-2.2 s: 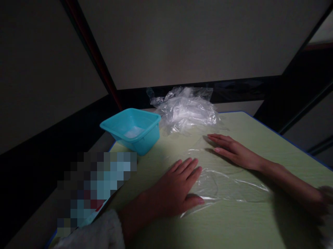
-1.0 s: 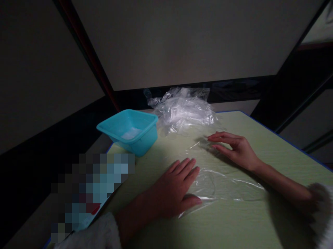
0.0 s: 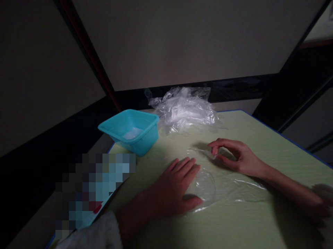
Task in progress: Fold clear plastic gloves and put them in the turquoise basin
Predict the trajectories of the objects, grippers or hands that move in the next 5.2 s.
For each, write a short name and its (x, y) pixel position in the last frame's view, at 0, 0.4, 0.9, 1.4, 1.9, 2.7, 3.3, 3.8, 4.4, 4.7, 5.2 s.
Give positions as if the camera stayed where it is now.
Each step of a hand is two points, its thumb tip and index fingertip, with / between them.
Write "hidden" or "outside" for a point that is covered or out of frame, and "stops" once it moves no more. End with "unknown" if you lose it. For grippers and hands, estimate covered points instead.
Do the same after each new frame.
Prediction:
left hand: (200, 205)/(200, 169) (201, 205)/(200, 170) (201, 204)/(200, 170) (203, 208)/(201, 170) (202, 208)/(198, 168) (200, 198)/(198, 168) (201, 207)/(198, 168) (205, 211)/(198, 169) (208, 217)/(199, 167) (210, 219)/(198, 166) (210, 216)/(198, 165)
right hand: (217, 155)/(207, 149) (219, 157)/(205, 151) (209, 170)/(195, 153) (213, 176)/(199, 149) (231, 194)/(213, 151) (203, 184)/(194, 156) (212, 186)/(202, 149) unknown

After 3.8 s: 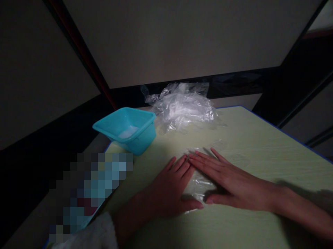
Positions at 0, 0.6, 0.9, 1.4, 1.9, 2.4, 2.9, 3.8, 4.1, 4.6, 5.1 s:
clear plastic glove: (213, 176) (213, 176) (213, 176) (212, 177) (210, 175) (204, 174) (201, 175) (202, 172) (199, 170) (199, 174) (200, 176)
left hand: (203, 210)/(196, 168) (205, 216)/(197, 165) (208, 218)/(196, 164) (208, 215)/(196, 163) (208, 210)/(196, 163) (210, 209)/(196, 162) (212, 207)/(196, 163) (217, 227)/(205, 173) (212, 216)/(216, 198) (217, 245)/(221, 228) (221, 232)/(229, 222)

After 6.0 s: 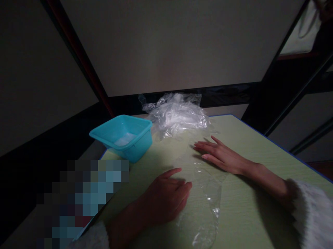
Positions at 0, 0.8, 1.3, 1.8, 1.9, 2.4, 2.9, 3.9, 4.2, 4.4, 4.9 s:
clear plastic glove: (197, 185) (200, 185) (200, 186) (201, 186) (203, 186) (203, 184) (204, 183) (203, 183) (201, 183) (200, 183) (201, 179)
left hand: (188, 191)/(193, 191) (190, 195)/(198, 190) (184, 192)/(185, 163) (182, 194)/(183, 169) (184, 198)/(185, 172) (196, 218)/(201, 182) (203, 222)/(204, 187) (188, 170)/(183, 144) (181, 168)/(176, 145) (181, 168)/(175, 146) (203, 210)/(213, 191)
right hand: (201, 157)/(192, 149) (203, 161)/(195, 142) (216, 172)/(207, 139) (214, 166)/(206, 134) (215, 166)/(207, 135) (211, 152)/(201, 141) (204, 154)/(195, 141) (211, 150)/(203, 143) (214, 147)/(204, 142) (214, 146)/(206, 144) (209, 150)/(201, 144)

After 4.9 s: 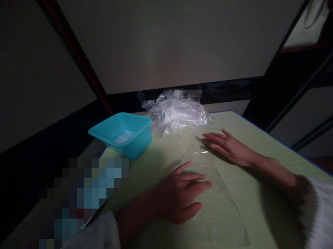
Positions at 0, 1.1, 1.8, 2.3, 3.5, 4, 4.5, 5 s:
left hand: (202, 207)/(212, 188) (212, 234)/(224, 210) outside/(227, 227) outside/(231, 220) outside/(233, 211) (187, 176)/(185, 154) stops
right hand: (209, 147)/(201, 142) (202, 147)/(194, 138) (213, 143)/(205, 140) (197, 175)/(185, 154) (206, 141)/(202, 131) (198, 183)/(190, 150) (200, 189)/(189, 154) (200, 189)/(188, 156)

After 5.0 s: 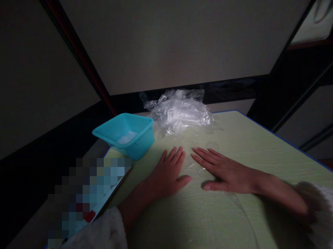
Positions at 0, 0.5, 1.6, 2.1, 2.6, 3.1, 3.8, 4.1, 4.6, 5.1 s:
clear plastic glove: (202, 177) (202, 177) (202, 177) (206, 182) (206, 185) (207, 185) (207, 185) (207, 184) (206, 179) (205, 173)
left hand: (190, 178)/(185, 154) (190, 177)/(190, 155) (196, 194)/(203, 170) (189, 170)/(194, 172) (189, 171)/(193, 175) (189, 171)/(193, 175) (191, 172)/(194, 177) (191, 170)/(194, 177) (193, 188)/(190, 191) (179, 194)/(175, 193)
right hand: (203, 189)/(190, 156) (206, 198)/(188, 159) (213, 182)/(210, 184) unknown

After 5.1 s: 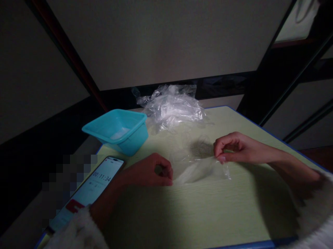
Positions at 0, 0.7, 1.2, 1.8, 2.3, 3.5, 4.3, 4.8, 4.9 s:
clear plastic glove: (197, 163) (195, 151) (193, 143) (192, 142) (191, 143) (189, 143) stops
left hand: (173, 185)/(169, 184) (181, 151)/(173, 151) (179, 133)/(173, 135) (179, 128)/(174, 130) (177, 130)/(173, 131) (174, 168)/(179, 158) (172, 166)/(177, 163) (167, 162)/(172, 163) (167, 162)/(172, 163)
right hand: (216, 160)/(220, 162) (212, 142)/(215, 142) (208, 127)/(209, 131) (206, 138)/(205, 124) (205, 134)/(205, 124) (206, 138)/(205, 126) (199, 153)/(187, 147) (201, 154)/(190, 144) (202, 154)/(190, 144)

